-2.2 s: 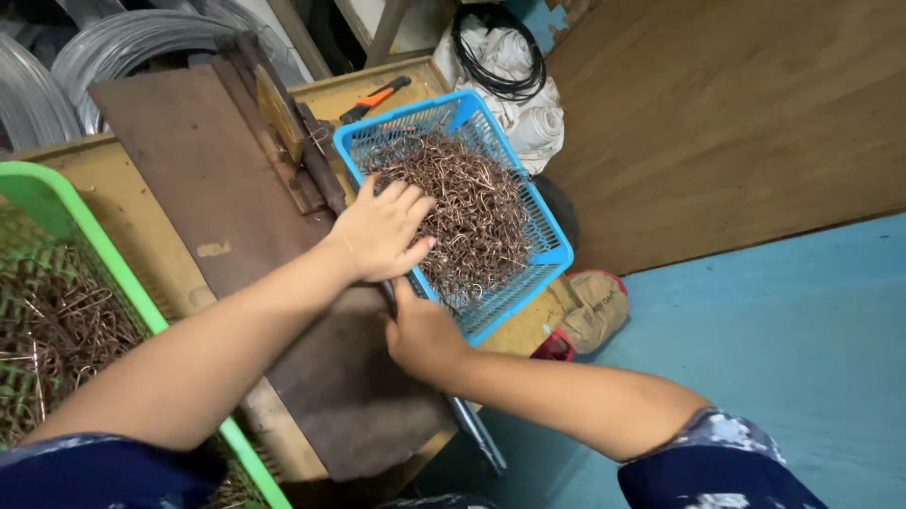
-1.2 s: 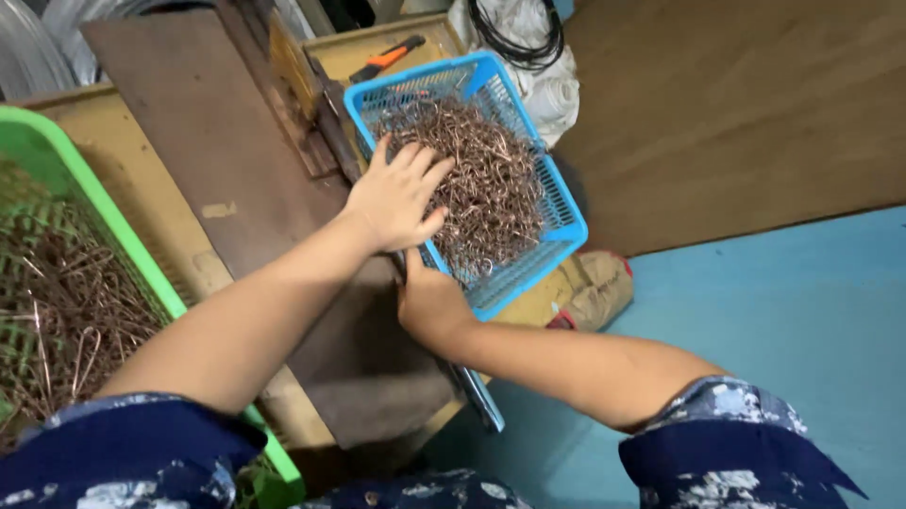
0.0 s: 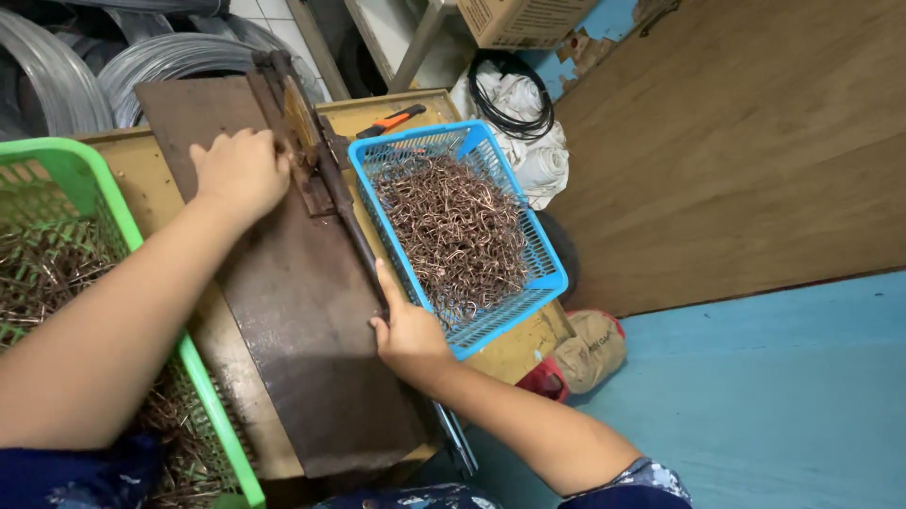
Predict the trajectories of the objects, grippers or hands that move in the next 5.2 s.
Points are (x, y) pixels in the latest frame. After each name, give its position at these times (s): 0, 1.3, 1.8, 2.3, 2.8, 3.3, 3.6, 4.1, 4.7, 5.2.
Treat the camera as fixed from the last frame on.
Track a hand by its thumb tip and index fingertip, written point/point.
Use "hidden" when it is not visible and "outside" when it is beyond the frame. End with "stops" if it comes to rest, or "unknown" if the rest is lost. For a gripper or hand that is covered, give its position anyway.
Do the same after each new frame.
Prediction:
long metal press lever: (374, 271) (369, 266) (372, 271) (378, 269) (405, 243) (404, 250) stops
left hand: (283, 157)/(272, 156) (220, 216)/(198, 214) (134, 88)/(111, 18) (143, 378)/(26, 316) (141, 378)/(42, 317) (150, 364)/(25, 305) (144, 350)/(6, 311) (22, 313)/outside outside/(7, 291) (72, 340)/(78, 307)
right hand: (373, 324)/(379, 263) (372, 319)/(374, 256) (377, 320)/(382, 262) (381, 318)/(384, 254) (407, 287)/(409, 229) (405, 295)/(409, 235) (402, 301)/(407, 240) stops

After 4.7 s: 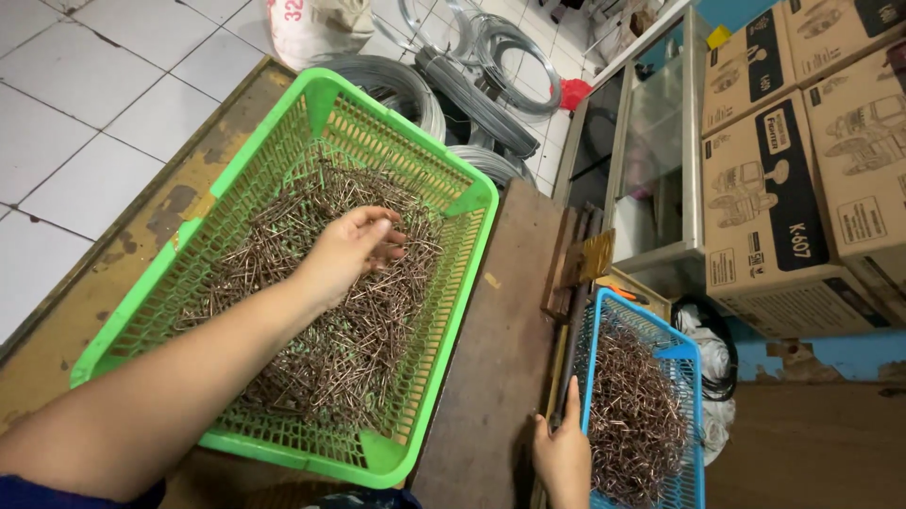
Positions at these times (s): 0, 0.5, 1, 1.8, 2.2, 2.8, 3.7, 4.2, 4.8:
long metal press lever: (566, 382) (566, 381) (564, 380) (563, 378) (600, 381) (645, 363) (601, 372) (569, 379) (555, 393)
bent copper wire piece: hidden hidden hidden (407, 284) (490, 258) (542, 265) (561, 279) (570, 280) (591, 283)
left hand: (385, 231)/(397, 221) (392, 265)/(408, 252) (394, 275)/(398, 273) (408, 289)/(410, 283) (453, 273)/(458, 264) (518, 260)/(518, 259) (538, 275)/(540, 266) (544, 279)/(547, 266) (603, 412)/(622, 384)
right hand: (541, 418)/(581, 377) (541, 419)/(579, 378) (539, 418)/(578, 376) (540, 416)/(577, 374) (576, 421)/(605, 371) (631, 405)/(647, 353) (582, 425)/(603, 374) (548, 423)/(576, 377) (523, 414)/(554, 400)

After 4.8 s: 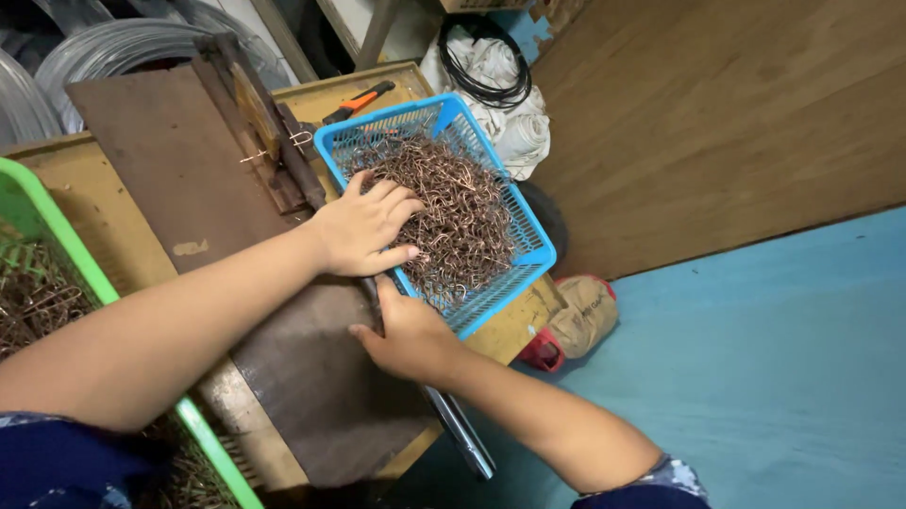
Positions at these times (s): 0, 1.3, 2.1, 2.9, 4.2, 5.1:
long metal press lever: (368, 280) (376, 293) (374, 286) (399, 222) (362, 278) (393, 232)
left hand: (419, 255)/(417, 208) (418, 260)/(426, 215) (279, 190)/(258, 162) (257, 203)/(260, 203) (213, 347)/(211, 264) (105, 403)/(13, 355)
right hand: (354, 332)/(377, 281) (379, 317)/(392, 294) (370, 321)/(386, 276) (397, 275)/(382, 179) (369, 328)/(372, 268) (403, 277)/(401, 222)

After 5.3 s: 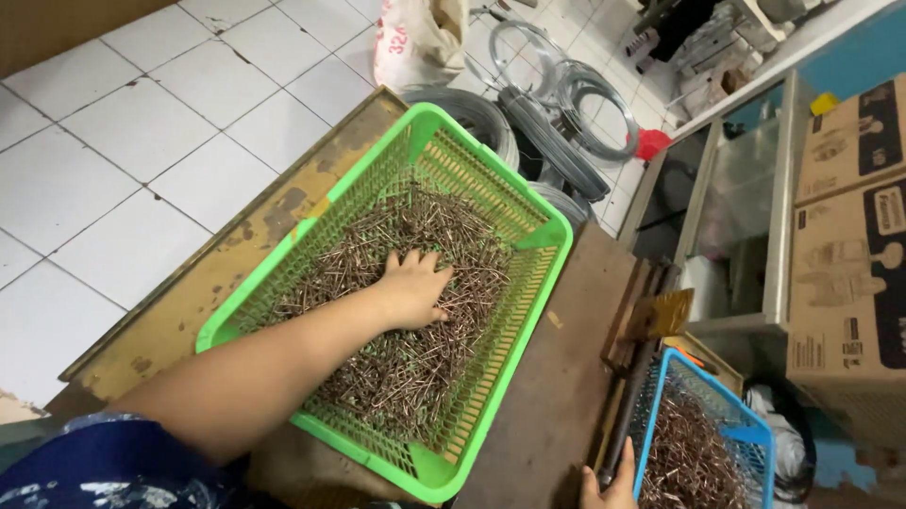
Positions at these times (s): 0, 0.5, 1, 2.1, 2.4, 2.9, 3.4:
left hand: (449, 321)/(453, 269) (451, 345)/(443, 285) (428, 352)/(446, 295) (429, 312)/(447, 302) (466, 301)/(463, 288) (477, 280)/(479, 293) (468, 299)/(478, 277)

